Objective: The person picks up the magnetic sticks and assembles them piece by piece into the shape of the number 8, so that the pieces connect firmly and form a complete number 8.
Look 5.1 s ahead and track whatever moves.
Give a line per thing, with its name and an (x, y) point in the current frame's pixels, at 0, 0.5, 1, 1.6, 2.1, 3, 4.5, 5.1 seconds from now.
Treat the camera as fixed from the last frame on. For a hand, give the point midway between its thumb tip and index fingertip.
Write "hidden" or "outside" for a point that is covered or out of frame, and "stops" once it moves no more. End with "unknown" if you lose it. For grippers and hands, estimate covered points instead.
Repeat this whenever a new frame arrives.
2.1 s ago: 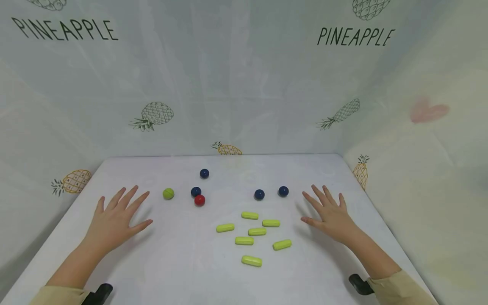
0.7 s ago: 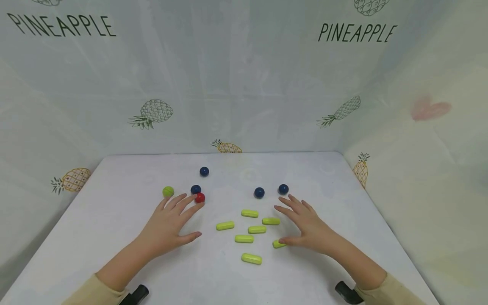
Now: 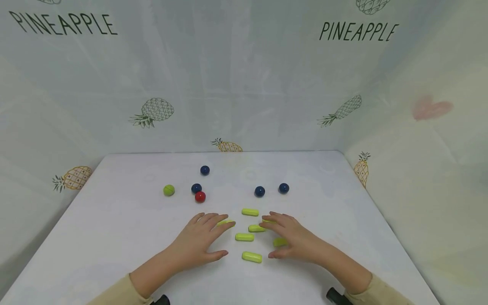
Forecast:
lime green magnetic stick: (252, 257) (252, 257) (252, 257) (252, 257) (248, 251) (218, 224) (181, 205) (177, 205)
left hand: (232, 241) (243, 255) (248, 262) (249, 263) (245, 254) (213, 228) (175, 209) (172, 209)
right hand: (266, 244) (262, 255) (260, 261) (263, 265) (261, 262) (242, 227) (203, 205) (198, 201)

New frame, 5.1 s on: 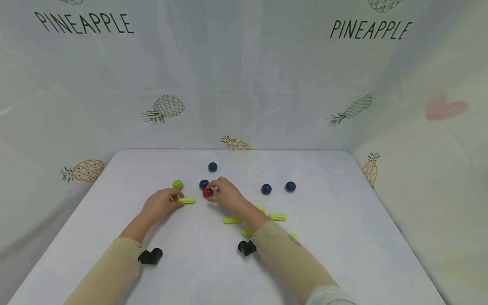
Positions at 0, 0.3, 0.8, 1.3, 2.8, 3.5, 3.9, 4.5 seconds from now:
left hand: (181, 204) (181, 205) (180, 202) (179, 202) (178, 202) (173, 192) (172, 186) (176, 186)
right hand: (206, 196) (205, 196) (204, 195) (202, 198) (195, 200) stops

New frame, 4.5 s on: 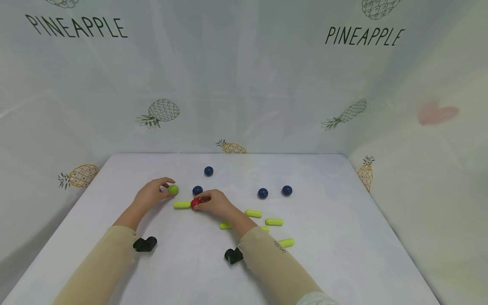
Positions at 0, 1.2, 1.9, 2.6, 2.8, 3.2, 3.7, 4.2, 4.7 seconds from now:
green magnetic ball: (173, 190) (168, 196) (168, 201) stops
left hand: (171, 191) (165, 197) (165, 202) stops
right hand: (192, 205) (193, 205) (193, 204) (194, 204) (194, 203) (193, 204) (198, 203) (208, 209) (217, 222)

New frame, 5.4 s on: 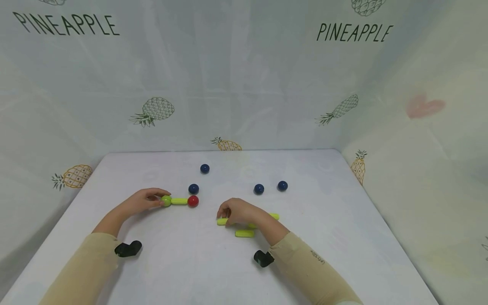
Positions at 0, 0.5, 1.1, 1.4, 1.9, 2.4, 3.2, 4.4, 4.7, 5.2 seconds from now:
lime green magnetic stick: (179, 201) (183, 201) (189, 201) stops
red magnetic ball: (193, 201) (197, 200) (203, 198) stops
green magnetic ball: (166, 201) (170, 201) (176, 203) stops
lime green magnetic stick: (225, 221) (220, 221) (205, 219) (198, 220) (190, 221) (180, 220) (176, 216) stops
left hand: (165, 201) (168, 202) (175, 203) stops
right hand: (222, 226) (217, 225) (201, 222) (194, 222) (186, 221) (177, 218) (174, 214) (192, 196) (194, 190) (193, 190)

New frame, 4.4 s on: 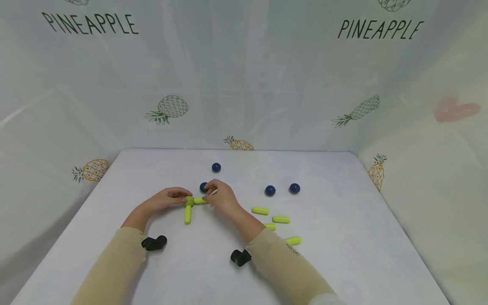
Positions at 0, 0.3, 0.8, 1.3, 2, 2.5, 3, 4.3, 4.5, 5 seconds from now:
dark blue magnetic ball: (204, 187) (204, 187) (204, 188) (204, 188) (205, 186) (204, 191) (205, 199) (196, 219) (195, 222) (192, 227)
right hand: (203, 195) (206, 189) (205, 188) (202, 189) (203, 188) (202, 192) (203, 201) (193, 222) (192, 225) (189, 231)

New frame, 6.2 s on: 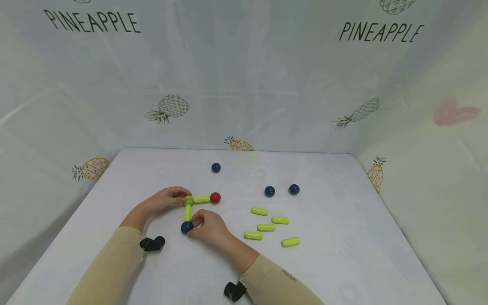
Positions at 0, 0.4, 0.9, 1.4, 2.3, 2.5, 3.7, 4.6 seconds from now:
right hand: (187, 232) (187, 232) (186, 232) (198, 234) (227, 233) (233, 233) (249, 242) (249, 242)

